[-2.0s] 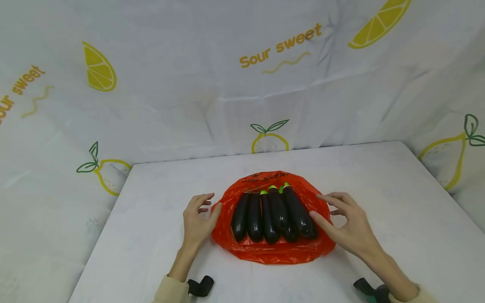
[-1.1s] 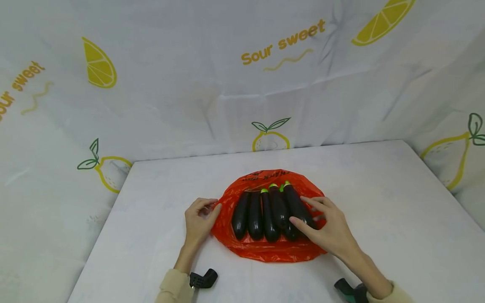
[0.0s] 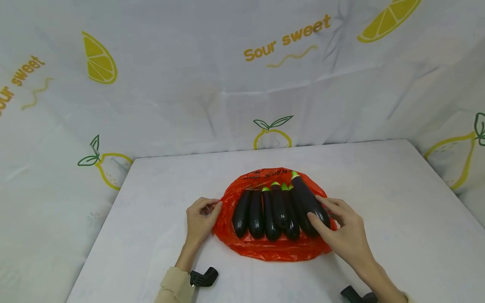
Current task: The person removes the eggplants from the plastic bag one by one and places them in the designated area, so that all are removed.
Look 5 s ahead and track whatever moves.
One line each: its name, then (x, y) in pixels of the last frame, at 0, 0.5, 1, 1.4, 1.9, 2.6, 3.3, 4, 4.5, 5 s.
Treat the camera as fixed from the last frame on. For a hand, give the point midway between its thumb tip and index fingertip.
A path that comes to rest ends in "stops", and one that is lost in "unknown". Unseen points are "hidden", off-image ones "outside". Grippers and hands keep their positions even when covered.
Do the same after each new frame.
dark purple eggplant with green stem: (311, 201) (333, 190) (341, 194) stops
right hand: (319, 208) (343, 197) (352, 197) (352, 200) (350, 201) (351, 203) (352, 202) (341, 198) (320, 201) (300, 207)

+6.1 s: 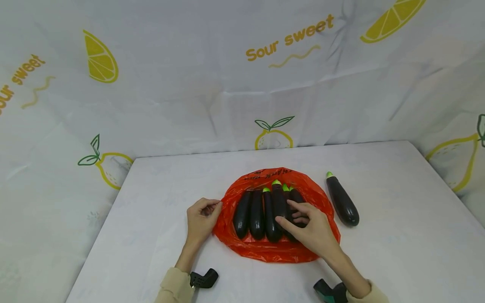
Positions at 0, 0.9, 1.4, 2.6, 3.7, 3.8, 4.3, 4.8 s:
dark purple eggplant with green stem: (280, 205) (276, 204) (277, 205) (293, 201) (342, 183) (346, 183) (358, 186) (361, 192)
right hand: (289, 211) (286, 213) (286, 214) (302, 208) (354, 192) (358, 192) (370, 194) (373, 200)

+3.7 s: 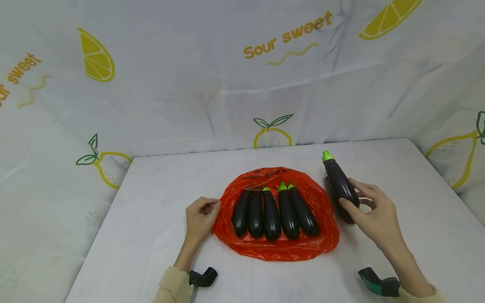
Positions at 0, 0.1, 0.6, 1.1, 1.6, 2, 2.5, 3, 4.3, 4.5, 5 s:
dark purple eggplant with green stem: (341, 182) (345, 182) (357, 184) (360, 190) (360, 193) stops
right hand: (352, 191) (357, 190) (369, 193) (372, 198) (372, 201) (370, 201) (369, 202) (372, 200) (334, 207) (329, 207) (318, 211)

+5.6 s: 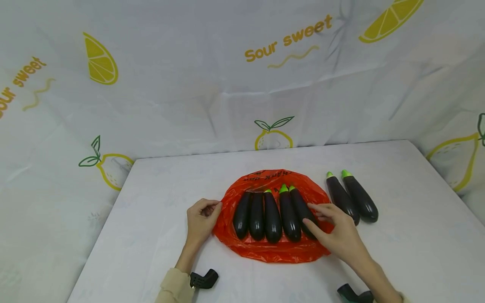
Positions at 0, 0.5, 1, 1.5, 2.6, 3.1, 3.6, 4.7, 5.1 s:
dark purple eggplant with green stem: (304, 211) (304, 212) (304, 212) (304, 211) (308, 210) (314, 205) (334, 194) (368, 184) (373, 183)
right hand: (312, 216) (310, 217) (311, 218) (312, 217) (316, 220) (323, 214) (345, 203) (382, 191) (386, 190)

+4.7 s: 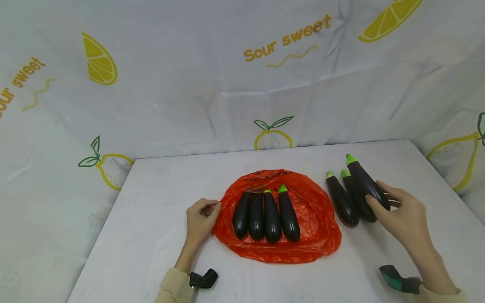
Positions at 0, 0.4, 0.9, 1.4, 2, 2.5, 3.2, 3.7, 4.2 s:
dark purple eggplant with green stem: (368, 184) (372, 183) (375, 183) (375, 187) (374, 191) stops
right hand: (381, 191) (385, 190) (388, 190) (390, 193) (389, 197) (388, 197) (392, 195) (384, 192) (367, 195)

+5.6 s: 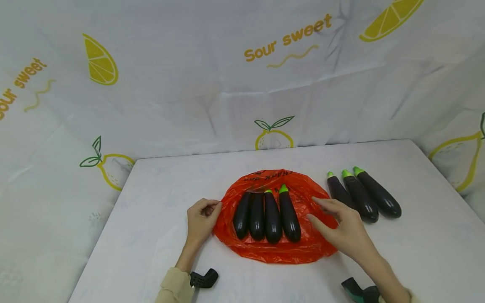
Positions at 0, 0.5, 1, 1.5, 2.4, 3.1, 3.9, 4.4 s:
dark purple eggplant with green stem: (289, 215) (289, 215) (289, 215) (289, 214) (291, 215) (293, 215) (298, 211) (309, 204)
right hand: (316, 210) (301, 215) (295, 217) (294, 219) (298, 221) (300, 221) (306, 217) (319, 212)

